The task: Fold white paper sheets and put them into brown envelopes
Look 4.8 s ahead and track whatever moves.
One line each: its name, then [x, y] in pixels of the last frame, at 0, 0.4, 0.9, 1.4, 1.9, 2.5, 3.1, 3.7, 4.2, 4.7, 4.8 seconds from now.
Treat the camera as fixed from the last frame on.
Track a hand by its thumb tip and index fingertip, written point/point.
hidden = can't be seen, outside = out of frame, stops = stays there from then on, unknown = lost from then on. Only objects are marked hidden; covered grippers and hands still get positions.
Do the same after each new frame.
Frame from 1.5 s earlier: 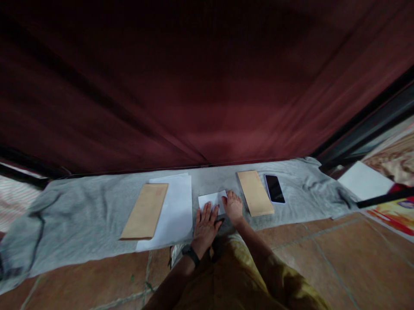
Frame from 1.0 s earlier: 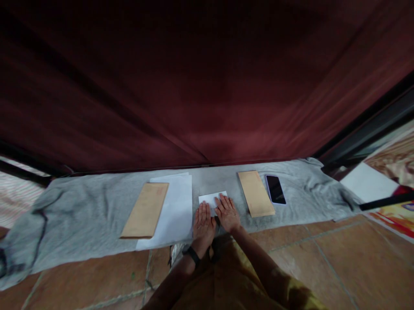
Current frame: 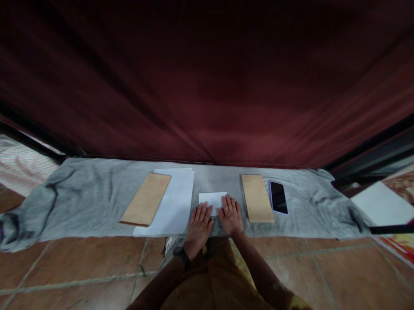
folded white paper: [213, 204] [213, 204] [214, 204] [214, 204] [213, 204] [214, 203] [213, 203] [214, 204] [214, 200] [215, 219] [215, 219]
left hand: [210, 220]/[212, 206] [214, 232]/[213, 215] [212, 235]/[212, 216] [211, 236]/[213, 215] [206, 237]/[207, 217] [206, 237]/[206, 217] [207, 235]/[207, 216] [207, 218]/[206, 209] unknown
right hand: [220, 210]/[224, 198] [224, 210]/[226, 198] [213, 225]/[212, 211] [223, 228]/[225, 212] [225, 224]/[226, 210] [201, 207]/[199, 198] [226, 204]/[228, 194] [212, 224]/[210, 211] [219, 213]/[214, 203] [219, 208]/[214, 209] [220, 208]/[217, 211]

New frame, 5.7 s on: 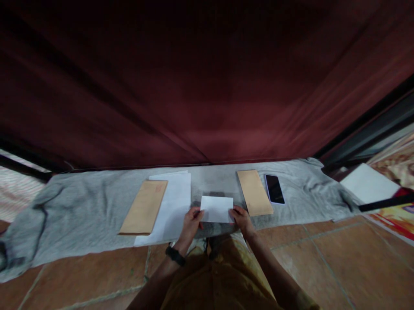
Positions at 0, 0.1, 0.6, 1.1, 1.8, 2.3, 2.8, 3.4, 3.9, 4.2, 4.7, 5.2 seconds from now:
left hand: [206, 211]/[203, 212] [206, 211]/[203, 214] [205, 209]/[203, 212] [204, 207]/[204, 206] [207, 214]/[209, 205] [220, 222]/[215, 206] [210, 216]/[209, 204] [152, 211]/[141, 204] [219, 230]/[222, 214] [222, 232]/[221, 213] [220, 236]/[220, 215] [219, 237]/[216, 215]
right hand: [229, 209]/[228, 211] [229, 210]/[228, 210] [234, 218]/[226, 208] [231, 204]/[229, 208] [231, 203]/[229, 195] [233, 202]/[233, 192] [233, 205]/[229, 196] [231, 205]/[229, 197] [229, 204]/[229, 197] [229, 204]/[229, 197] [226, 209]/[224, 199] [219, 215]/[218, 203]

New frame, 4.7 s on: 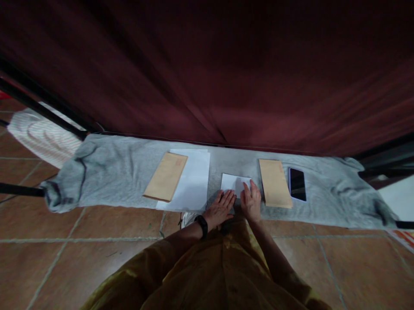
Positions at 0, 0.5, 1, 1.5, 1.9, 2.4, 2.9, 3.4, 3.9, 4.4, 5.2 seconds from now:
left hand: [233, 216]/[236, 198] [231, 216]/[231, 197] [233, 193]/[235, 181] [231, 193]/[229, 179] [228, 194]/[231, 180] [234, 201]/[234, 187] [234, 216]/[236, 195] [232, 215]/[234, 197] [234, 216]/[235, 197] [228, 216]/[230, 197] [230, 210]/[229, 196]
right hand: [242, 193]/[242, 184] [234, 197]/[235, 186] [238, 196]/[239, 186] [238, 193]/[238, 184] [233, 188]/[233, 179] [237, 190]/[238, 180] [239, 191]/[240, 180] [233, 199]/[231, 188] [240, 204]/[244, 191] [242, 208]/[247, 194] [238, 207]/[238, 194]

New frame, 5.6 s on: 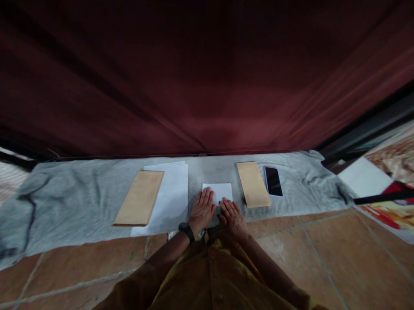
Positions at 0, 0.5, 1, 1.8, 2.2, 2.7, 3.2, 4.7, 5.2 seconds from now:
left hand: [214, 206]/[214, 192] [215, 204]/[213, 189] [212, 204]/[213, 189] [216, 205]/[216, 191] [219, 215]/[218, 199] [220, 221]/[217, 201] [219, 220]/[218, 202] [206, 195]/[203, 183] [203, 191]/[201, 196]
right hand: [222, 216]/[220, 203] [222, 215]/[220, 203] [219, 201]/[218, 191] [221, 197]/[223, 186] [221, 197]/[223, 186] [224, 196]/[228, 185] [227, 196]/[232, 191] [228, 191]/[227, 191] [226, 193]/[225, 195]

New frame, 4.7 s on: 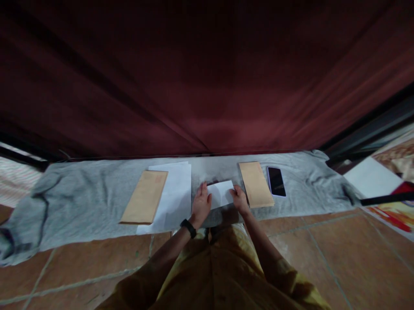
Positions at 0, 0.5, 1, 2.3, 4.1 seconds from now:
brown envelope: [145, 196] [145, 196] [145, 196] [133, 196] [178, 204]
left hand: [209, 195]/[206, 182] [206, 190]/[204, 195] [212, 200]/[211, 201] [124, 197]/[118, 200] [190, 219]/[192, 190]
right hand: [231, 191]/[230, 190] [228, 192]/[228, 194] [231, 195]/[229, 195] [229, 199]/[229, 197] [235, 202]/[238, 190]

